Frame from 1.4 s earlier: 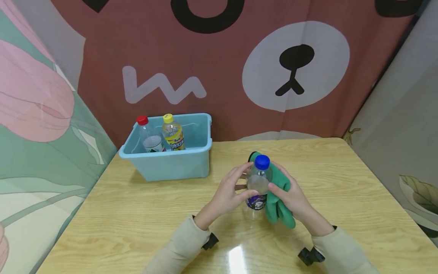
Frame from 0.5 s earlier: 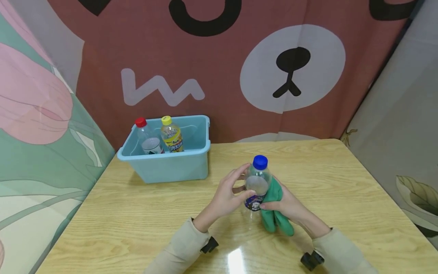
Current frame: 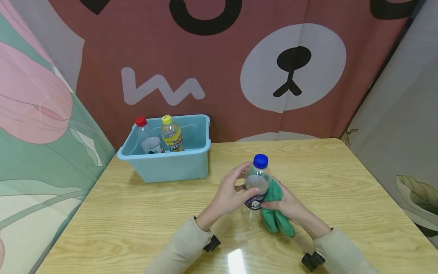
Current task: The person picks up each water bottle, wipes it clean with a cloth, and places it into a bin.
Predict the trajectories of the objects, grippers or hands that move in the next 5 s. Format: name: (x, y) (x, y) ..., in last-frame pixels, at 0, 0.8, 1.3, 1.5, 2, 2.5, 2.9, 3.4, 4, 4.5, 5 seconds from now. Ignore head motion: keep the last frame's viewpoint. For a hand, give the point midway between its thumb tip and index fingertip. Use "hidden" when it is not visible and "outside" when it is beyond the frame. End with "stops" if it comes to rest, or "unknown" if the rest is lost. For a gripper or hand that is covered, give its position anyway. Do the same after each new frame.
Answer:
green cloth with black trim: (274, 207) (283, 192) (283, 186) (282, 187) (280, 190) (279, 194) (276, 204) (278, 205) (281, 186) (278, 189) (278, 191)
right hand: (262, 189) (276, 175) (275, 170) (271, 171) (267, 175) (267, 179) (263, 185) (269, 185) (271, 170) (267, 172) (266, 175)

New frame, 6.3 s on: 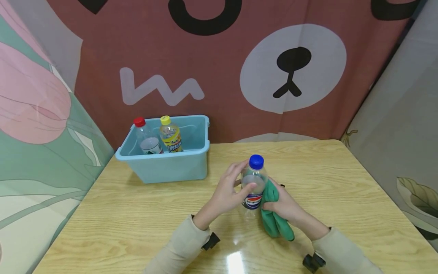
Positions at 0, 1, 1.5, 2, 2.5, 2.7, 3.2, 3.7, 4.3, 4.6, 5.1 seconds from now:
green cloth with black trim: (273, 210) (281, 190) (280, 186) (279, 189) (279, 189) (279, 190) (277, 196) (276, 205) (282, 193) (282, 187) (280, 186)
right hand: (262, 192) (274, 172) (271, 168) (266, 172) (262, 171) (263, 173) (261, 178) (262, 186) (272, 179) (273, 173) (268, 170)

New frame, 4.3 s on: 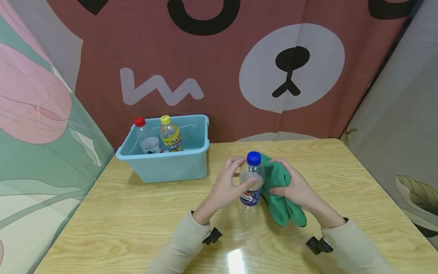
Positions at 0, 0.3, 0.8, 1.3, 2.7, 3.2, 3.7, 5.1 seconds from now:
clear plastic bottle with blue cap: (251, 186) (251, 187) (252, 187) (252, 186) (253, 189) (239, 186) (216, 190) (168, 163)
green cloth with black trim: (281, 191) (281, 185) (279, 184) (277, 186) (278, 203) (301, 192) (304, 206) (297, 204)
left hand: (254, 168) (252, 168) (252, 168) (251, 171) (256, 175) (239, 174) (215, 179) (162, 155)
right hand: (271, 177) (272, 171) (267, 169) (261, 170) (264, 185) (293, 180) (286, 199) (240, 163)

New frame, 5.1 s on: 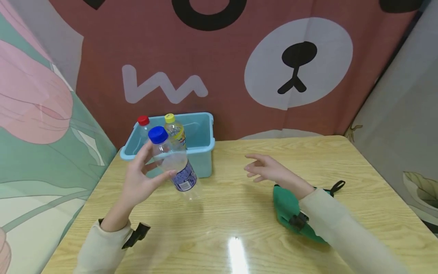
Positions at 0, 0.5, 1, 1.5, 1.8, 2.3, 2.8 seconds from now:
clear plastic bottle with blue cap: (176, 164) (166, 152) (156, 131) (156, 109) (166, 105) (179, 103) (189, 108)
left hand: (170, 156) (160, 143) (149, 121) (151, 98) (161, 91) (176, 87) (186, 94)
right hand: (247, 162) (229, 148) (218, 140) (214, 142) stops

